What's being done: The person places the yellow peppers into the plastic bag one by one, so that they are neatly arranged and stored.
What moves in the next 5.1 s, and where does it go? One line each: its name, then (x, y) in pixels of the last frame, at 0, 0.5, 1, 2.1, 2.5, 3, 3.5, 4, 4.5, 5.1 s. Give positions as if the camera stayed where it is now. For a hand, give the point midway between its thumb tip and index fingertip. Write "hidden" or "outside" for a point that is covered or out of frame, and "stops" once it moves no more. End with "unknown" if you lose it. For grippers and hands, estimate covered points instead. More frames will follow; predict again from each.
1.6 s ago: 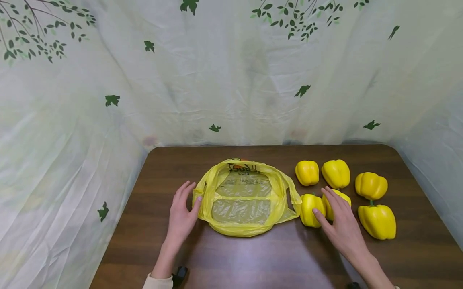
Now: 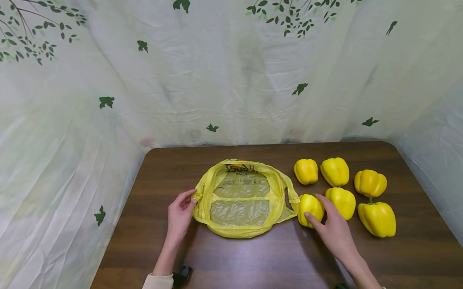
yellow bell pepper: (310, 210) (311, 210) (310, 211) (310, 205) (305, 202) (295, 202) (287, 200) (279, 199) (273, 198) (264, 195)
right hand: (301, 202) (303, 203) (303, 204) (303, 200) (298, 197) (287, 196) (279, 194) (270, 194) (264, 193) (254, 188)

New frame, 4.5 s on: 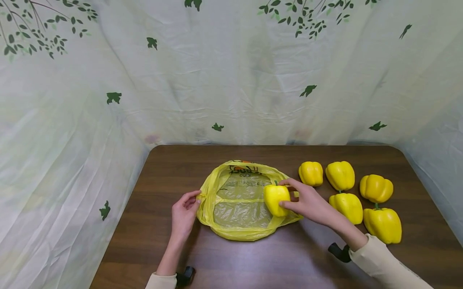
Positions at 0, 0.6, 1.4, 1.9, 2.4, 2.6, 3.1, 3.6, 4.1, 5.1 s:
yellow bell pepper: (277, 200) (268, 197) (260, 192) (254, 188) (246, 187) (243, 186) (239, 185) (235, 184) stops
right hand: (268, 195) (258, 190) (249, 185) (243, 182) (236, 180) (233, 180) (229, 178) (225, 178) (225, 175) (233, 178)

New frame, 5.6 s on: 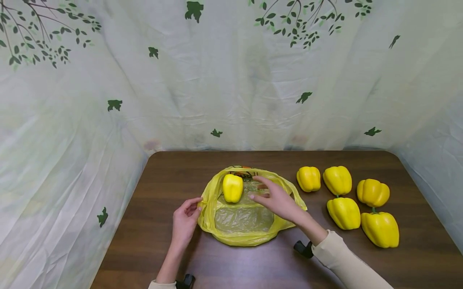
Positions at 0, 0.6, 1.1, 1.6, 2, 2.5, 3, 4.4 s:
yellow bell pepper: (344, 214) (344, 214) (344, 214) (344, 214) (344, 214) (344, 214) (343, 212) (332, 206)
right hand: (240, 187) (260, 194) (277, 199) (295, 200) (309, 200) (327, 199) (332, 200) (323, 198)

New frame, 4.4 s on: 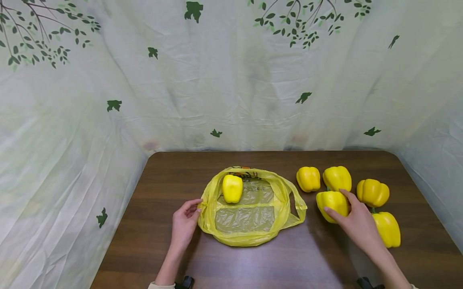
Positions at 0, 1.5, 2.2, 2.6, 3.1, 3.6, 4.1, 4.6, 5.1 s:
yellow bell pepper: (332, 206) (290, 194) (274, 191) (267, 191) (260, 192) (256, 191) (254, 189) stops
right hand: (323, 198) (283, 190) (268, 187) (262, 186) (255, 185) (252, 184) (251, 182) stops

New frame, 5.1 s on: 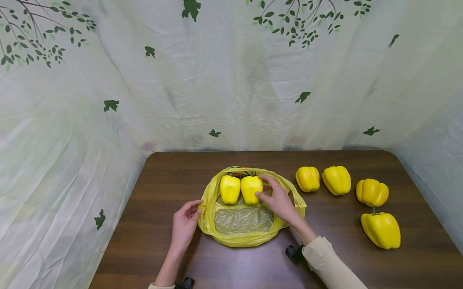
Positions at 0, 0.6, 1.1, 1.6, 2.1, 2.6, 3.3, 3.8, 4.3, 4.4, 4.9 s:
right hand: (247, 184) (253, 185) (264, 190) (276, 198) (289, 205) (306, 209) (348, 216) (371, 220) (380, 218) (382, 219) (379, 220)

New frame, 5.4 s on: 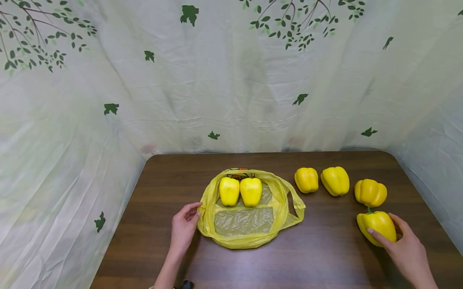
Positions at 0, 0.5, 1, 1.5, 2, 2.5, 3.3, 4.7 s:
large yellow bell pepper: (376, 228) (365, 223) (347, 218) (335, 213) (322, 206) (308, 201) (287, 198) (274, 193)
right hand: (373, 219) (361, 216) (342, 211) (329, 207) (317, 202) (303, 197) (281, 196) (268, 186)

